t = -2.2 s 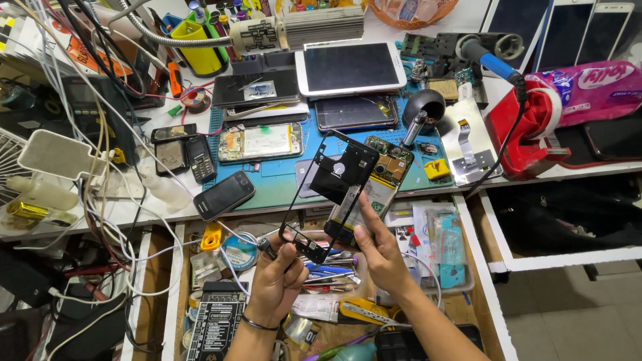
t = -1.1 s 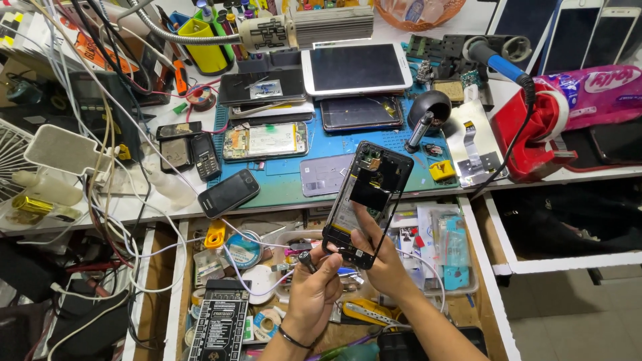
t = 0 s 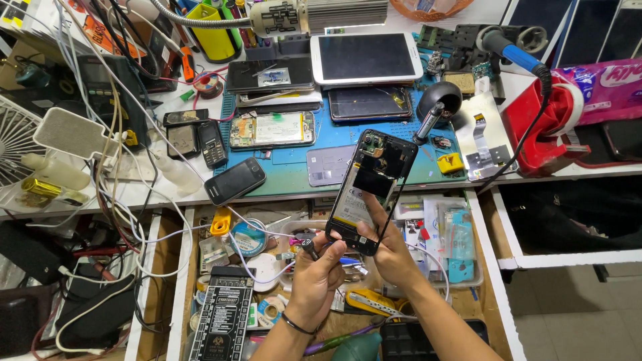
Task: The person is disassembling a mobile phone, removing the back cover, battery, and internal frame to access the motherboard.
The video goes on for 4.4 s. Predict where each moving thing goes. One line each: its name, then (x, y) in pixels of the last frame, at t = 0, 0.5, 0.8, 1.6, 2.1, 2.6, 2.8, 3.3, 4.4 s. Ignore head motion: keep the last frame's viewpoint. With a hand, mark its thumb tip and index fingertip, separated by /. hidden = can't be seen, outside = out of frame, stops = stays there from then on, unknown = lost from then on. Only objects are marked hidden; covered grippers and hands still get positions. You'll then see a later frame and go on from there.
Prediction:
black plastic phone midframe: (372, 192) (336, 193) (312, 236) (351, 273) stops
opened phone with exposed battery: (365, 190) (408, 175) (487, 177) (395, 193) (393, 196) (401, 205) (404, 212) (417, 208) (422, 207)
precision screwdriver: (310, 250) (247, 239) (214, 241) (307, 240) (335, 215) (310, 203) (326, 208) (339, 220) hidden
left hand: (342, 245)/(340, 241) (271, 240)/(281, 237) (246, 244)/(250, 236) (328, 241)/(333, 234) (360, 224)/(359, 219) (322, 206)/(314, 199) (345, 215)/(310, 176) (355, 221)/(342, 214) (358, 227)/(362, 219)
right hand: (360, 227)/(362, 190) (390, 208)/(407, 166) (442, 202)/(484, 172) (386, 225)/(404, 184) (381, 233)/(388, 198) (374, 236)/(374, 209) (375, 235)/(365, 222) (378, 229)/(391, 207) (380, 227)/(392, 203)

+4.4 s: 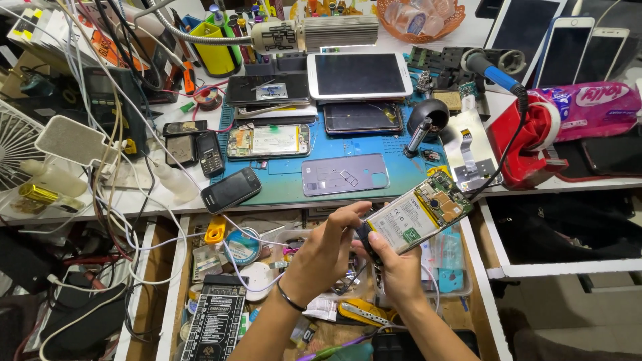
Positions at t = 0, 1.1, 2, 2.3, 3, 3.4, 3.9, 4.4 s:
left hand: (351, 233)/(354, 225) (372, 217)/(353, 202) (383, 219)/(360, 195) (383, 222)/(360, 196) (378, 223)/(361, 193) (368, 221)/(359, 182) (367, 219)/(358, 188) (369, 222)/(357, 196)
right hand: (372, 235)/(384, 212) (372, 236)/(377, 219) (371, 234)/(374, 219) (369, 235)/(369, 222) (370, 235)/(377, 214) (371, 234)/(371, 222) stops

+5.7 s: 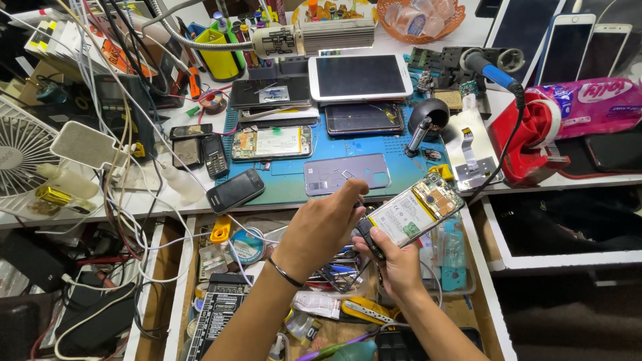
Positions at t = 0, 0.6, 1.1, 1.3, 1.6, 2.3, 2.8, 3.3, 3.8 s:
opened phone with exposed battery: (409, 215) (410, 214) (410, 212) (411, 214) (412, 214) (418, 212) (405, 214) (390, 219) (404, 230)
precision screwdriver: (358, 204) (297, 188) (310, 189) (310, 199) (311, 214) (312, 249) (297, 272) stops
left hand: (361, 211)/(360, 194) (307, 186)/(295, 189) (305, 195)/(309, 180) (296, 201)/(318, 181) (306, 200)/(321, 171) (297, 257)/(305, 237) (345, 255)/(348, 228) (358, 235)/(367, 230) (346, 222)/(351, 228)
right hand: (373, 231)/(372, 222) (373, 231)/(371, 222) (373, 231)/(373, 220) (374, 231)/(378, 218) (376, 231)/(379, 216) (380, 224)/(382, 218) (375, 236)/(381, 207) (370, 241)/(365, 213) (392, 229)/(388, 197)

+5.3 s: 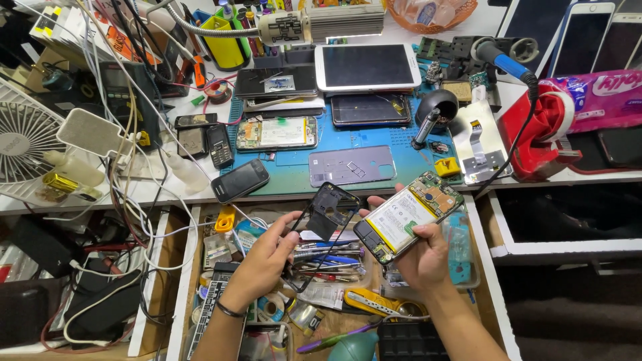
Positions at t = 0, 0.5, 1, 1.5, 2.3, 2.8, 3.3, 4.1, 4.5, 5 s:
black plastic phone midframe: (319, 237) (289, 177) (281, 180) (371, 212) (303, 199) (289, 195) (283, 195) (348, 215) (348, 219) (349, 224)
opened phone with exposed battery: (407, 218) (398, 225) (389, 227) (386, 224) (453, 204) (467, 204) (464, 205) (366, 236) stops
left hand: (296, 233)/(301, 215) (265, 206)/(268, 204) (281, 218)/(274, 210) (355, 255)/(329, 206) (280, 226)/(289, 203) (267, 224)/(285, 205) (262, 224)/(283, 205) (372, 267)/(342, 222) stops
right hand: (415, 227)/(397, 188) (406, 234)/(390, 192) (393, 235)/(375, 205) (393, 231)/(372, 213) (471, 223)/(449, 175) (488, 220)/(462, 173) (485, 223)/(462, 174) (409, 232)/(353, 215) (392, 232)/(356, 214) (382, 234)/(350, 224)

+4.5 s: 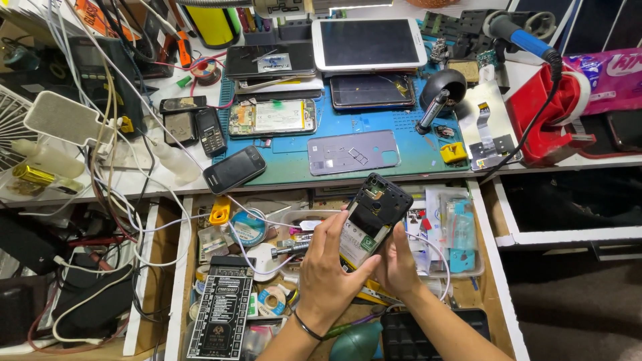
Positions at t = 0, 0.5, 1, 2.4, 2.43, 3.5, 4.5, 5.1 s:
black plastic phone midframe: (370, 225) (367, 226) (366, 226) (367, 227) (367, 227) (359, 241) (372, 227) (371, 228)
opened phone with exposed battery: (368, 227) (366, 228) (364, 228) (366, 229) (366, 229) (359, 242) (371, 229) (369, 229)
left hand: (377, 259)/(344, 210) (376, 258)/(342, 209) (375, 259)/(339, 212) (383, 265)/(342, 209) (376, 259)/(343, 210) (338, 234)/(336, 221) (375, 268)/(341, 214) (372, 267)/(344, 215)
right hand: (398, 222)/(359, 203) (386, 224)/(352, 214) (385, 225)/(351, 215) (388, 223)/(355, 215) (388, 223)/(354, 215) (378, 225)/(342, 223) (386, 223)/(352, 205) (389, 224)/(352, 207)

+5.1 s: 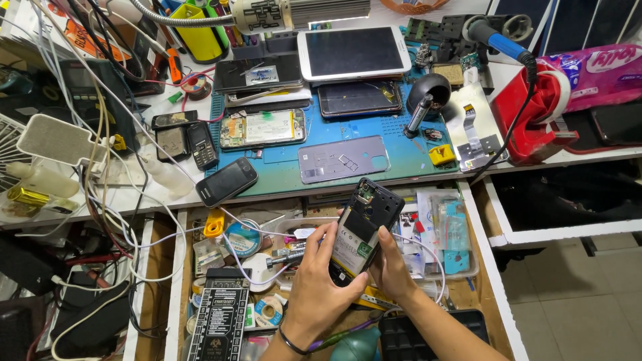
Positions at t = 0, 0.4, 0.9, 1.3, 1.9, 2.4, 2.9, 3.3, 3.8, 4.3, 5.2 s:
black plastic phone midframe: (362, 233) (362, 231) (362, 235) (362, 236) (366, 235) (365, 230) (363, 229) (363, 227) (361, 227) (362, 226) (309, 205)
opened phone with exposed battery: (361, 234) (362, 233) (361, 236) (362, 237) (366, 236) (364, 232) (362, 231) (362, 230) (362, 230) (361, 229) (434, 198)
left hand: (365, 272)/(336, 222) (359, 270)/(337, 217) (364, 273)/(336, 221) (351, 256)/(339, 224) (334, 244)/(340, 250) (373, 276)/(329, 215) (365, 269)/(330, 212) (365, 269)/(330, 212) (364, 270)/(329, 212) (363, 270)/(329, 212) (321, 243)/(278, 196)
right hand: (380, 229)/(344, 213) (378, 231)/(345, 212) (374, 231)/(345, 212) (378, 229)/(347, 215) (388, 219)/(349, 208) (391, 219)/(351, 204) (403, 217)/(359, 203) (405, 217)/(359, 204) (404, 218)/(359, 204) (404, 217)/(359, 205) (498, 195)/(429, 163)

